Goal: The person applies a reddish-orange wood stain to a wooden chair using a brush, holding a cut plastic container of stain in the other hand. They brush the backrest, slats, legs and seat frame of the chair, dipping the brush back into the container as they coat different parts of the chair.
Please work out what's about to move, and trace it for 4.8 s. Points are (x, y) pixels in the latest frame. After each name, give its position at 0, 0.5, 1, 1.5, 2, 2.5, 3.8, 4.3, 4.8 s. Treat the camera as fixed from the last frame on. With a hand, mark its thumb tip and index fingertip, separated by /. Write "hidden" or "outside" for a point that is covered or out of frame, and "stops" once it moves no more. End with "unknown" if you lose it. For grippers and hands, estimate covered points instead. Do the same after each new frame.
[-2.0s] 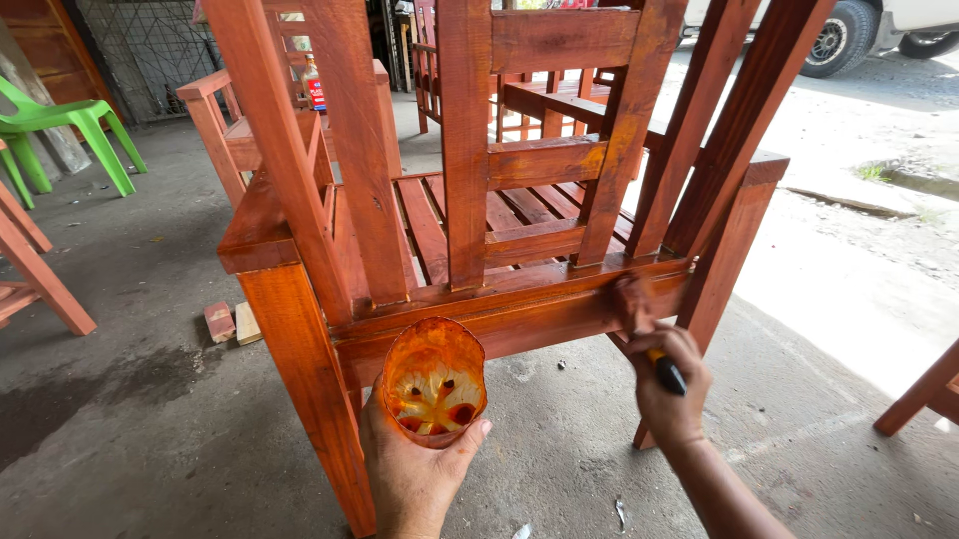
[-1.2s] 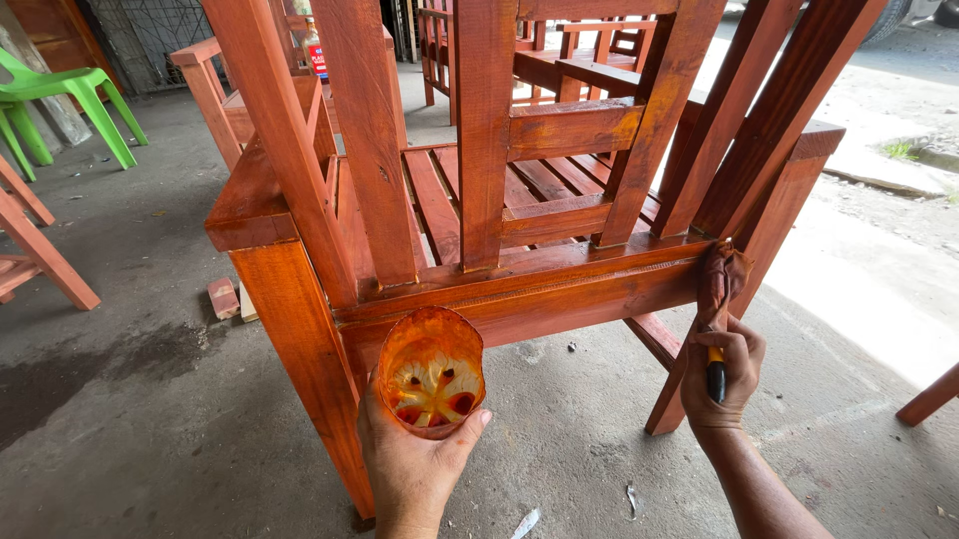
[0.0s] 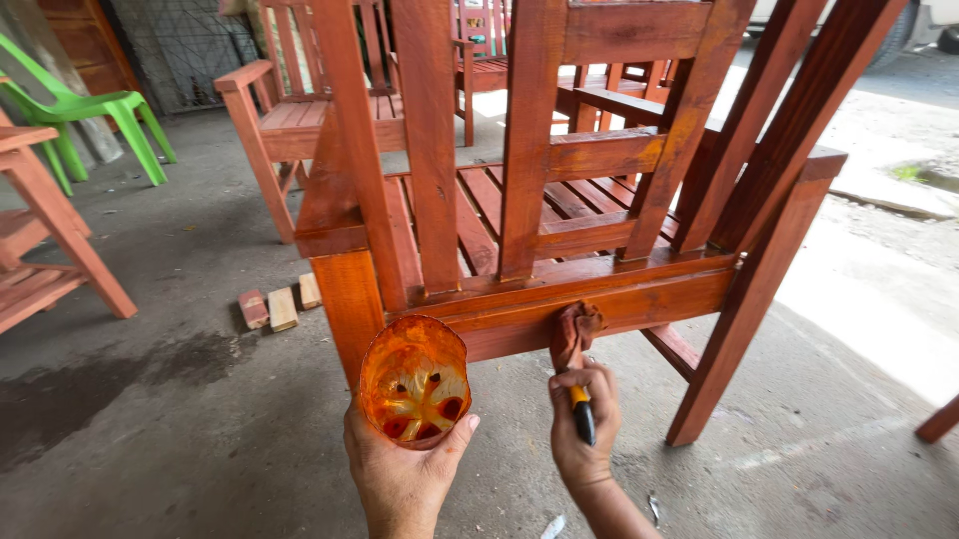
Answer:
cut plastic stain container: (414, 383) (357, 378) (394, 369) (334, 388) (287, 407) (282, 412) (301, 408) (317, 398) (308, 403)
cloth-wrapped brush with yellow-black handle: (577, 373) (493, 395) (695, 352) (738, 352) (506, 407) (458, 400) (460, 385) (563, 371) (486, 408)
left hand: (474, 414)/(376, 387) (424, 404)/(324, 387) (462, 400)/(362, 373) (404, 417)/(296, 397) (361, 434)/(248, 416) (355, 436)/(243, 422) (375, 438)/(263, 419) (391, 429)/(279, 406) (381, 433)/(272, 411)
right hand: (554, 379)/(561, 381) (489, 419)/(492, 417) (687, 354)/(693, 351) (727, 341)/(734, 348) (495, 415)/(500, 413) (451, 421)/(462, 421) (453, 400)/(458, 400) (554, 380)/(564, 377) (468, 417)/(474, 423)

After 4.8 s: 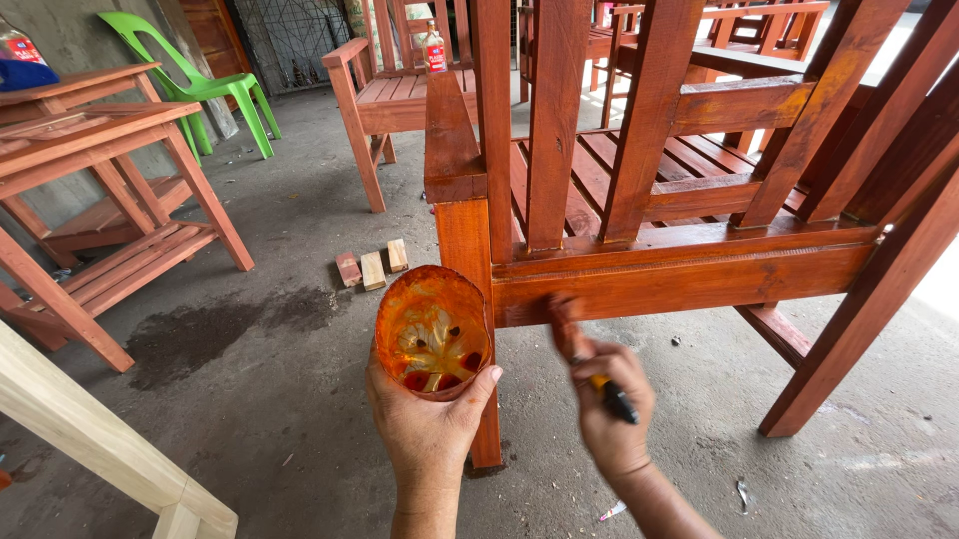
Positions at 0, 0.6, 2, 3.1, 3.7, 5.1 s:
cut plastic stain container: (433, 332) (473, 318) (402, 336) (417, 338) (433, 335) (431, 340)
cloth-wrapped brush with yellow-black handle: (589, 361) (611, 345) (531, 369) (575, 287) (572, 354) (567, 315)
left hand: (497, 366)/(402, 337) (538, 355)/(441, 321) (471, 367)/(375, 339) (478, 372)/(384, 341) (495, 372)/(398, 342) (495, 377)/(385, 342)
right hand: (570, 368)/(577, 373) (602, 358)/(608, 358) (517, 381)/(523, 379) (565, 295)/(575, 292) (562, 364)/(571, 362) (551, 322)/(559, 321)

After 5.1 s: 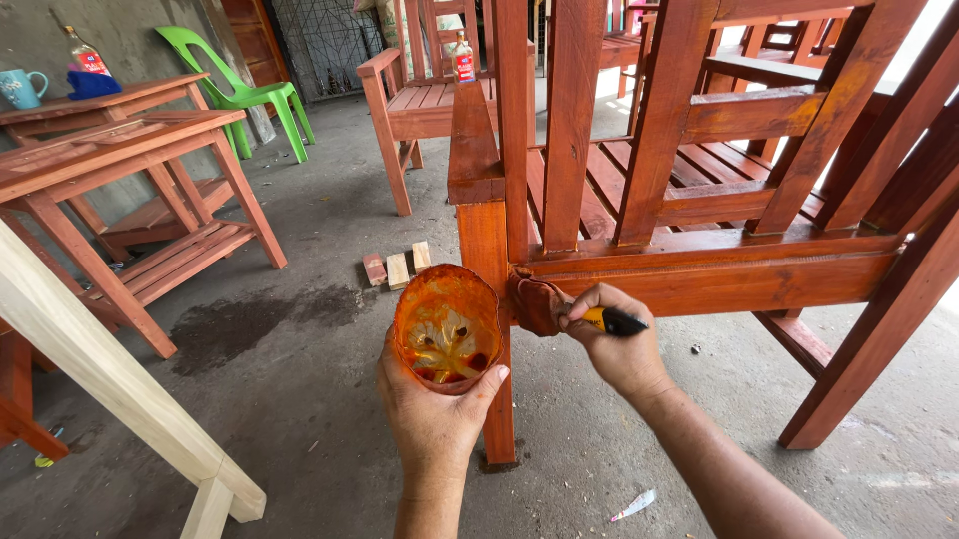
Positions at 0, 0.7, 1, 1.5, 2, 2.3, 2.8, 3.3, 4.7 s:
cut plastic stain container: (448, 329) (451, 327) (458, 324) (463, 323) (496, 310) (545, 303) (546, 304) (480, 319) (557, 308)
cloth-wrapped brush with yellow-black handle: (577, 311) (582, 310) (586, 307) (665, 299) (591, 303) (717, 288) (920, 282) (663, 337) (942, 342)
left hand: (506, 365)/(407, 329) (509, 364)/(410, 326) (515, 361)/(417, 327) (520, 361)/(424, 324) (555, 349)/(459, 308) (601, 347)/(506, 305) (606, 348)/(509, 306) (541, 357)/(447, 320) (613, 349)/(535, 311)
right hand: (562, 318)/(569, 317) (564, 320)/(575, 316) (567, 313)/(578, 312) (655, 299)/(658, 306) (608, 335)/(592, 331) (731, 314)/(717, 312) (908, 295)/(906, 292) (635, 346)/(647, 346) (910, 328)/(916, 332)

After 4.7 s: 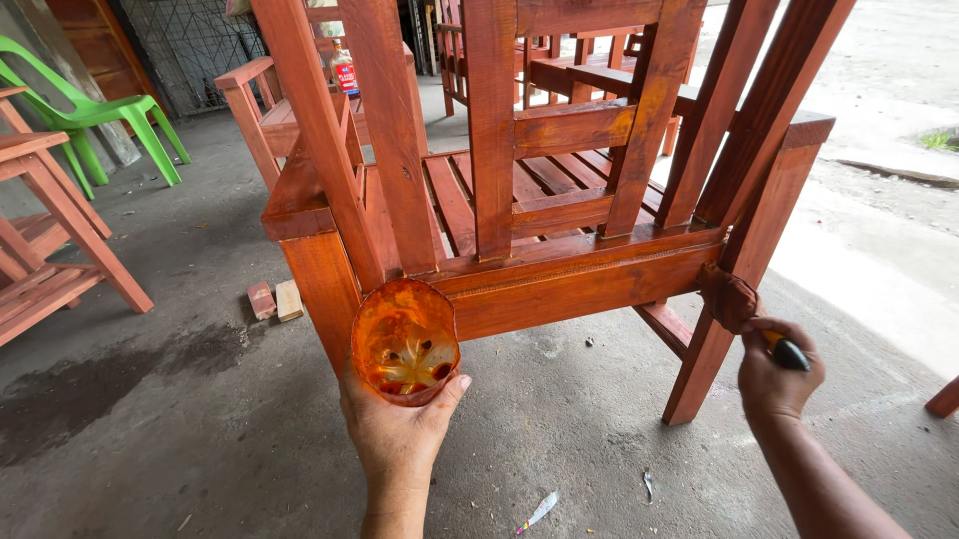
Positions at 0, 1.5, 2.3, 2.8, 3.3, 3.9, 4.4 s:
cut plastic stain container: (405, 343) (372, 417) (438, 392) (530, 381) (734, 297) (708, 265) (701, 279)
cloth-wrapped brush with yellow-black handle: (757, 325) (389, 354) (430, 408) (594, 377) outside (940, 176) (820, 281)
left hand: (465, 379)/(382, 350) (417, 445)/(320, 377) (475, 436)/(398, 366) (572, 431)/(528, 349) (782, 352)/(716, 283) (757, 305)/(683, 258) (747, 316)/(681, 268)
right hand: (733, 314)/(737, 319) (390, 384)/(385, 362) (424, 433)/(403, 431) (600, 396)/(566, 403) (955, 238)/outside (921, 197)/(930, 186) (819, 313)/(815, 303)

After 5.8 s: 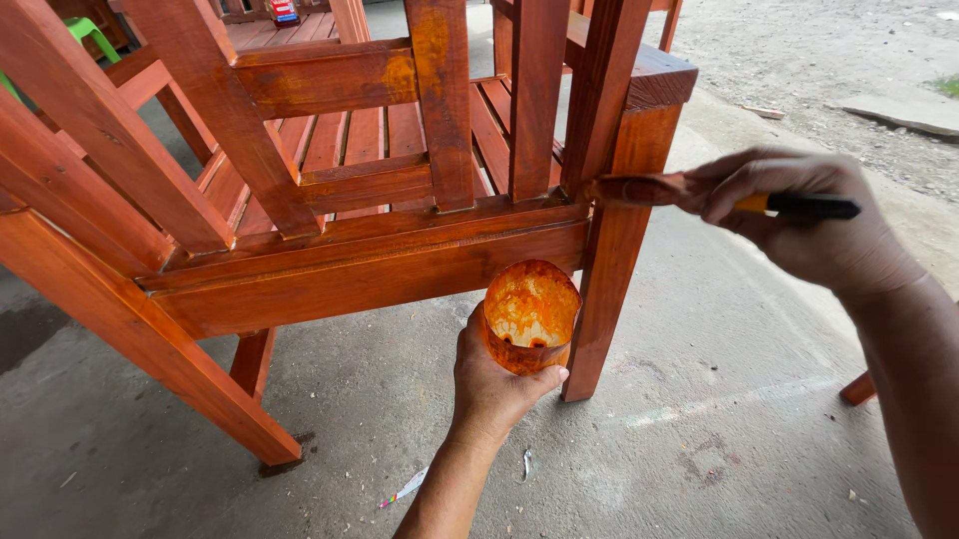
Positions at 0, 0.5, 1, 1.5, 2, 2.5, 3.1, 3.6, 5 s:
cut plastic stain container: (529, 316) (539, 323) (531, 339) (539, 343) (520, 349) (514, 349) (538, 338) (545, 328) (545, 327)
cloth-wrapped brush with yellow-black handle: (719, 196) (634, 335) (599, 390) (615, 379) (603, 409) (607, 412) (644, 355) (723, 222) (637, 348)
left hand: (562, 370)/(501, 301) (567, 374)/(511, 308) (560, 387)/(507, 325) (567, 392)/(515, 331) (547, 395)/(497, 337) (543, 394)/(490, 335) (567, 393)/(510, 321) (581, 388)/(512, 309) (577, 376)/(524, 310)
right hand: (703, 222)/(705, 221) (628, 344)/(630, 349) (600, 396)/(594, 398) (610, 388)/(607, 387) (605, 421)/(592, 416) (605, 423)/(595, 423) (641, 364)/(632, 361) (707, 234)/(701, 234) (632, 371)/(624, 365)

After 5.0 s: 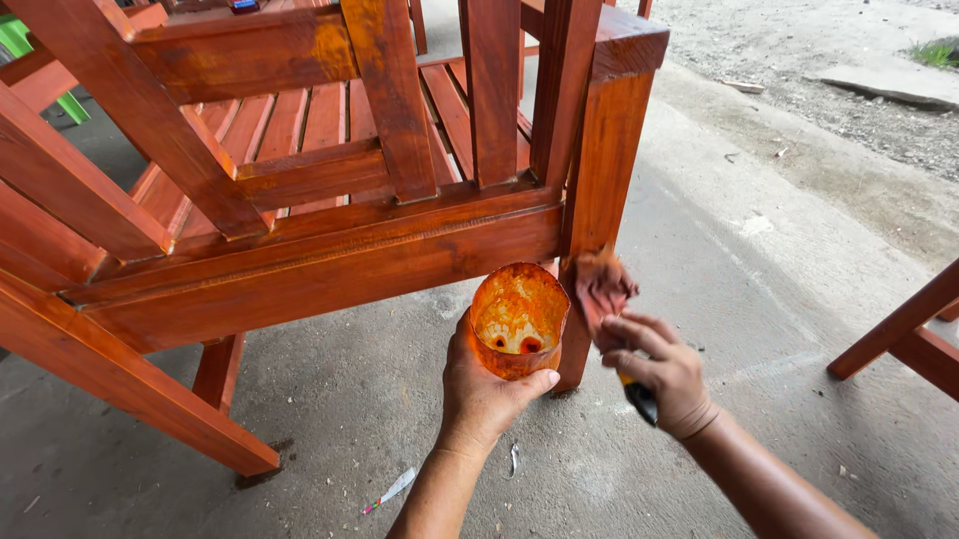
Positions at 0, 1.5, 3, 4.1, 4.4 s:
cut plastic stain container: (518, 320) (484, 339) (433, 300) (418, 336) (412, 345)
cloth-wrapped brush with yellow-black handle: (617, 337) (581, 422) (552, 239) (526, 400) (517, 408)
left hand: (554, 372)/(496, 303) (516, 385)/(456, 327) (483, 361)/(401, 293) (456, 381)/(386, 328) (448, 388)/(378, 338)
right hand: (614, 362)/(605, 356) (581, 443)/(576, 442) (551, 280)/(548, 288) (522, 420)/(528, 419) (512, 423)/(515, 418)

